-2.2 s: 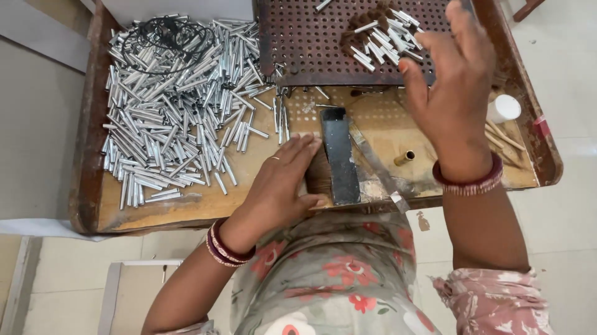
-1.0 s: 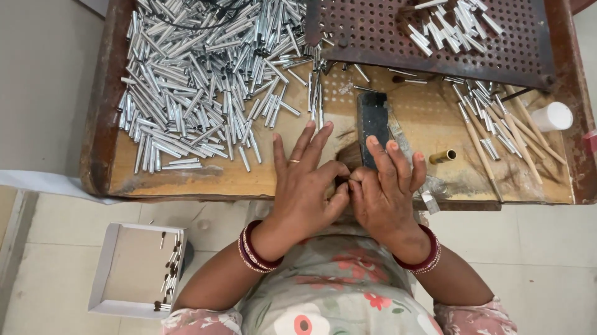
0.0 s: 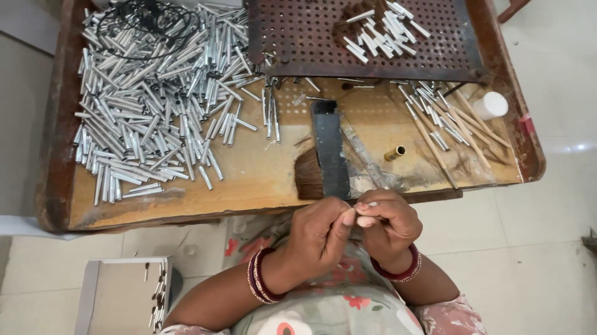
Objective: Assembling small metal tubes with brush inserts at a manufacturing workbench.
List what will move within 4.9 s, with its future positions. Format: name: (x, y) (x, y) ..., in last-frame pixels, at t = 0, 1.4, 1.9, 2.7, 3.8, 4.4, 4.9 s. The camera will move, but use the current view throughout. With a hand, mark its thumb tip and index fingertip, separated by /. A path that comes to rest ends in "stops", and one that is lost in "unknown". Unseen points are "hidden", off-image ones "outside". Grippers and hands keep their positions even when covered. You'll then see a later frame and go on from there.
small brass cylinder mould: (395, 154) (404, 154) (408, 153) (403, 149) (398, 149) stops
tuft of brown bristles: (355, 208) (401, 151) (411, 154) (402, 147) (396, 191) (361, 189) (367, 203)
left hand: (354, 218)/(352, 220) (376, 170)/(376, 131) (298, 161)/(293, 172) (294, 162)/(286, 158) (388, 192)/(383, 201) (359, 192)/(355, 199) (360, 202)/(360, 208)
right hand: (361, 215)/(365, 208) (386, 161)/(394, 146) (390, 157)/(407, 150) (382, 156)/(398, 152) (410, 201)/(404, 194) (380, 205)/(400, 170) (369, 200)/(377, 202)

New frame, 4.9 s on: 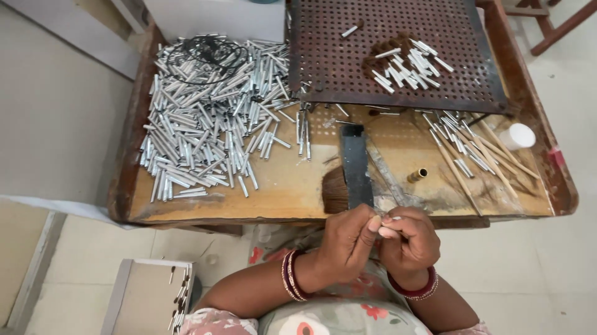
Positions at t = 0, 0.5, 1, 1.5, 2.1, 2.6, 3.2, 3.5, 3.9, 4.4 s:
wooden push stick with metal tip: (455, 173) (455, 173) (455, 173) (455, 173) (455, 173) (455, 173) (448, 170) (395, 228) (380, 223) (443, 159)
silver metal tube: (281, 141) (269, 140) (380, 224) (384, 228) (381, 233) (380, 235) (343, 204) (328, 186) (330, 191) (353, 212)
tuft of brown bristles: (381, 220) (400, 212) (393, 232) (390, 237) (390, 239) (391, 241) hidden hidden hidden (347, 208)
left hand: (373, 217)/(373, 223) (262, 143)/(267, 130) (356, 230)/(371, 219) (367, 234)/(373, 225) (368, 235)/(371, 230) (368, 241)/(370, 235) (342, 208)/(340, 203) (324, 191)/(326, 184) (329, 195)/(331, 190) (359, 217)/(354, 215)
right hand: (383, 218)/(391, 220) (405, 210)/(408, 210) (408, 233)/(401, 227) (391, 234)/(400, 233) (386, 248)/(396, 233) (387, 256)/(388, 224) (452, 179)/(463, 182) (411, 234)/(418, 226) (396, 233)/(402, 227) (413, 205)/(420, 189)

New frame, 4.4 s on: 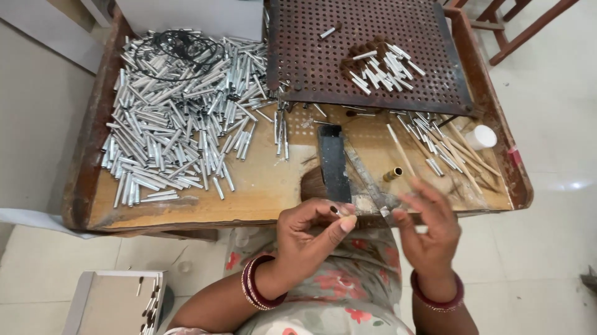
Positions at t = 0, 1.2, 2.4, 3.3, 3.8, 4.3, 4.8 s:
silver metal tube: (341, 214) (362, 253) (407, 263) (367, 242) (367, 77) stops
tuft of brown bristles: (334, 209) (352, 241) (398, 239) (363, 233) (347, 73) stops
left hand: (346, 219)/(342, 217) (348, 227)/(350, 234) (372, 267)/(365, 253) (366, 241)/(363, 234) (326, 228)/(314, 174) (283, 208)/(270, 184) (311, 219)/(311, 207)
right hand: (397, 207)/(404, 191) (363, 258)/(371, 251) (406, 253)/(405, 245) (370, 257)/(373, 250) (358, 209)/(361, 189) (316, 215)/(319, 208) (322, 208)/(328, 207)

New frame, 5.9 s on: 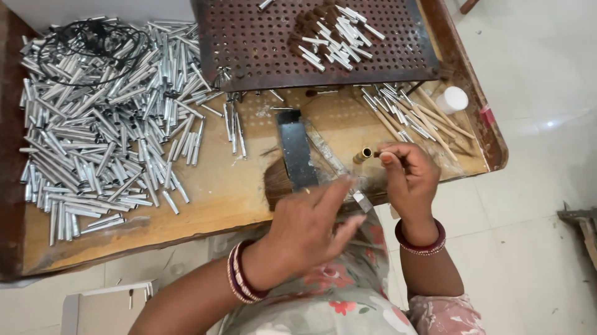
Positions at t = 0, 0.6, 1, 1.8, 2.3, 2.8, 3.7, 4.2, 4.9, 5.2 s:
small brass cylinder mould: (362, 155) (362, 155) (369, 166) (369, 163) (369, 163) (359, 161) stops
silver metal tube: (189, 144) (189, 144) (189, 144) (189, 144) (189, 144) (189, 144) (189, 144) (189, 144) (331, 215) (341, 216)
tuft of brown bristles: (378, 154) (372, 158) (369, 164) (368, 161) (368, 161) (366, 159) (349, 197) (374, 202) (353, 211) (358, 211)
left hand: (359, 224)/(354, 181) (361, 169)/(377, 128) (307, 200)/(295, 191) (246, 190)/(235, 184) (246, 191)/(231, 183) (262, 191)/(248, 183) (350, 203)/(348, 209) (270, 170)/(274, 155) (328, 222)/(341, 210) (332, 221)/(329, 210)
right hand: (386, 152)/(385, 151) (365, 184)/(382, 139) (362, 174)/(373, 161) (358, 168)/(369, 162) (357, 170)/(369, 164) (364, 158)/(369, 157) (349, 220)/(356, 195) (385, 198)/(388, 196) (369, 211)/(367, 204) (370, 207)/(368, 202)

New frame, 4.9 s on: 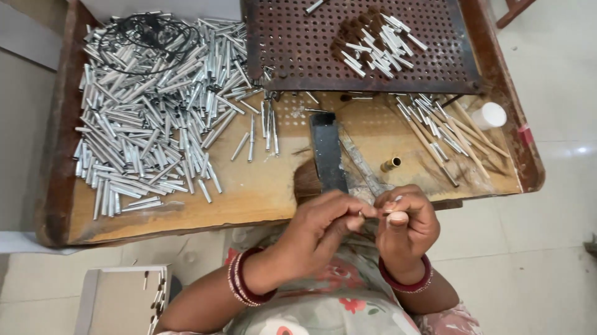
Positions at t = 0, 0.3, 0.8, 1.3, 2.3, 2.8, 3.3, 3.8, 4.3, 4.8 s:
wooden push stick with metal tip: (428, 145) (428, 145) (428, 145) (428, 145) (428, 145) (420, 142) (361, 207) (414, 144) (406, 141) (406, 141)
silver metal tube: (359, 214) (369, 217) (364, 222) (354, 221) (350, 210) (307, 186) (308, 182) (326, 197) (365, 229) (358, 235)
tuft of brown bristles: (381, 213) (385, 214) (378, 225) (378, 224) (364, 218) (349, 211) (334, 203) (319, 195) (357, 222) (346, 225)
left hand: (354, 221)/(370, 210) (358, 221)/(357, 210) (351, 221)/(350, 213) (340, 221)/(340, 213) (346, 217)/(349, 205) (307, 189)/(307, 182) (309, 187)/(309, 179) (334, 204)/(329, 196) (351, 221)/(355, 214) (342, 215)/(344, 220)
right hand: (397, 215)/(395, 208) (399, 212)/(396, 207) (384, 224)/(384, 219) (362, 274)/(382, 197) (366, 224)/(369, 209) (419, 147)/(428, 145) (371, 214)/(381, 210) (416, 164)/(425, 153) (364, 237)/(369, 223) (359, 242)/(366, 232)

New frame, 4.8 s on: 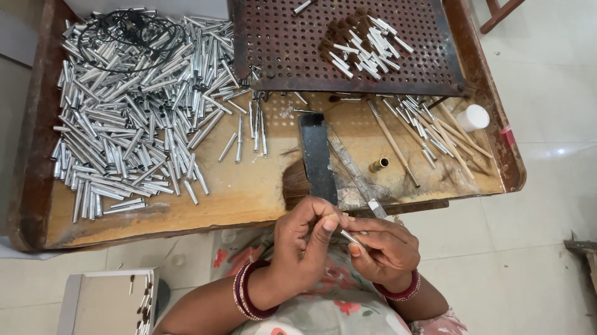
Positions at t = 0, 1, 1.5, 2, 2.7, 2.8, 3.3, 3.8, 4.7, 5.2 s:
silver metal tube: (351, 238) (399, 232) (396, 245) (406, 42) hidden hidden hidden (336, 15) stops
tuft of brown bristles: (339, 228) (390, 220) (383, 224) hidden hidden hidden hidden (325, 7) stops
tuft of brown bristles: hidden hidden hidden hidden hidden hidden (299, 199) (333, 212) (383, 164) (385, 162)
left hand: (333, 218)/(335, 222) (369, 261)/(362, 240) (364, 251)/(350, 237) (294, 180)/(291, 162) (249, 201)/(226, 172) (261, 198)/(249, 178) (296, 208)/(291, 196) (329, 217)/(323, 219) (379, 192)/(388, 135) (365, 178)/(386, 117)
right hand: (350, 245)/(357, 234) (401, 225)/(405, 221) (398, 235)/(395, 228) (409, 53)/(410, 56) (301, 210)/(304, 199) (299, 204)/(302, 197) (307, 198)/(311, 193) (336, 219)/(348, 217) (391, 162)/(391, 161) (370, 198)/(398, 146)

